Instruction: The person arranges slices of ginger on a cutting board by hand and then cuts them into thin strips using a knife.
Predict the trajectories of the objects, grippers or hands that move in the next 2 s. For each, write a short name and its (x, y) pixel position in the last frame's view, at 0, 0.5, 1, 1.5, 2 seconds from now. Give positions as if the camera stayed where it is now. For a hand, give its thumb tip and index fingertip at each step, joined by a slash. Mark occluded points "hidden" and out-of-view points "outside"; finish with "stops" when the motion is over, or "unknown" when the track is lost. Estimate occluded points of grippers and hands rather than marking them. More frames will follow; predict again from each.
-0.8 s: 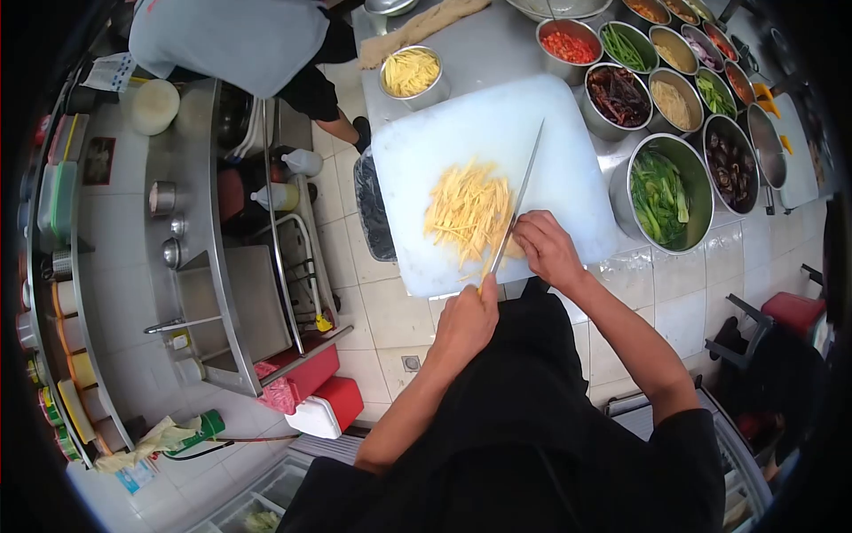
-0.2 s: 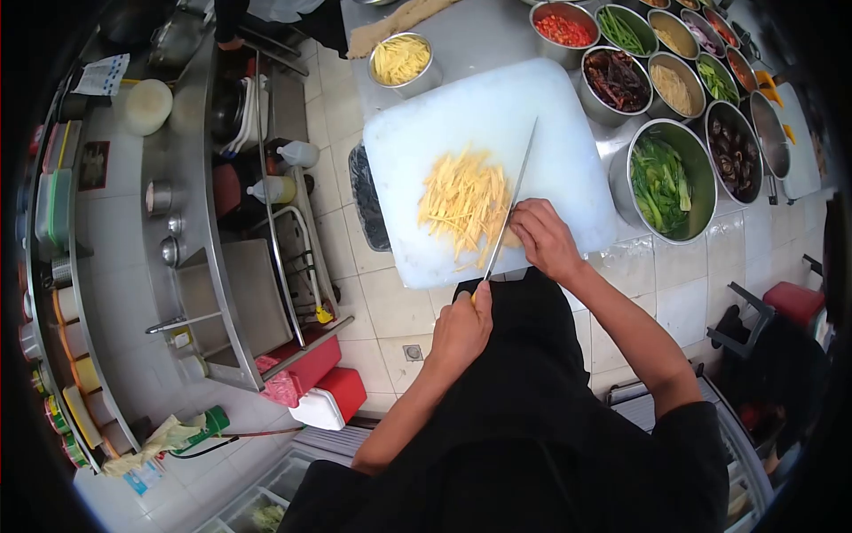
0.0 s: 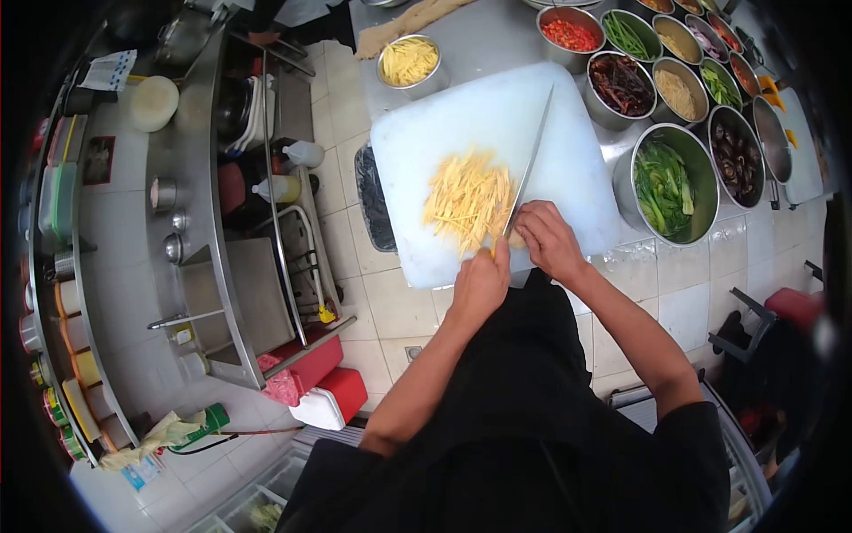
long kitchen knife with yellow handle: (524, 181) (533, 180) (523, 200) stops
left hand: (501, 242)/(490, 267) (505, 247)/(492, 271) (485, 265)/(473, 295) (490, 265)/(479, 291) (490, 273)/(480, 299)
right hand: (521, 224)/(521, 218) (529, 217)/(529, 212) (541, 224)/(530, 209) stops

